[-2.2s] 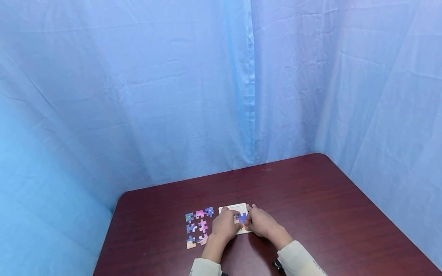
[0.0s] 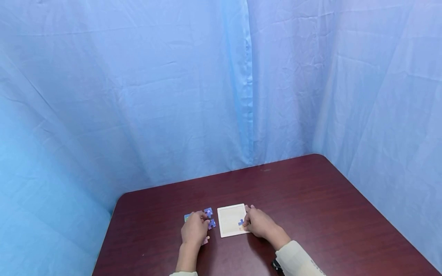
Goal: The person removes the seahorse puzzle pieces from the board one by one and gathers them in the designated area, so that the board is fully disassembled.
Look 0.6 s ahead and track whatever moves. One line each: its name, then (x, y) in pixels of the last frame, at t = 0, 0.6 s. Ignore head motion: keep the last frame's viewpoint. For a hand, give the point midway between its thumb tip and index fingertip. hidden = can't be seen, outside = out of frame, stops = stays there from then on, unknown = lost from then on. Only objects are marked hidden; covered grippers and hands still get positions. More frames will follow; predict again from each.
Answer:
left hand: (212, 218) (236, 224)

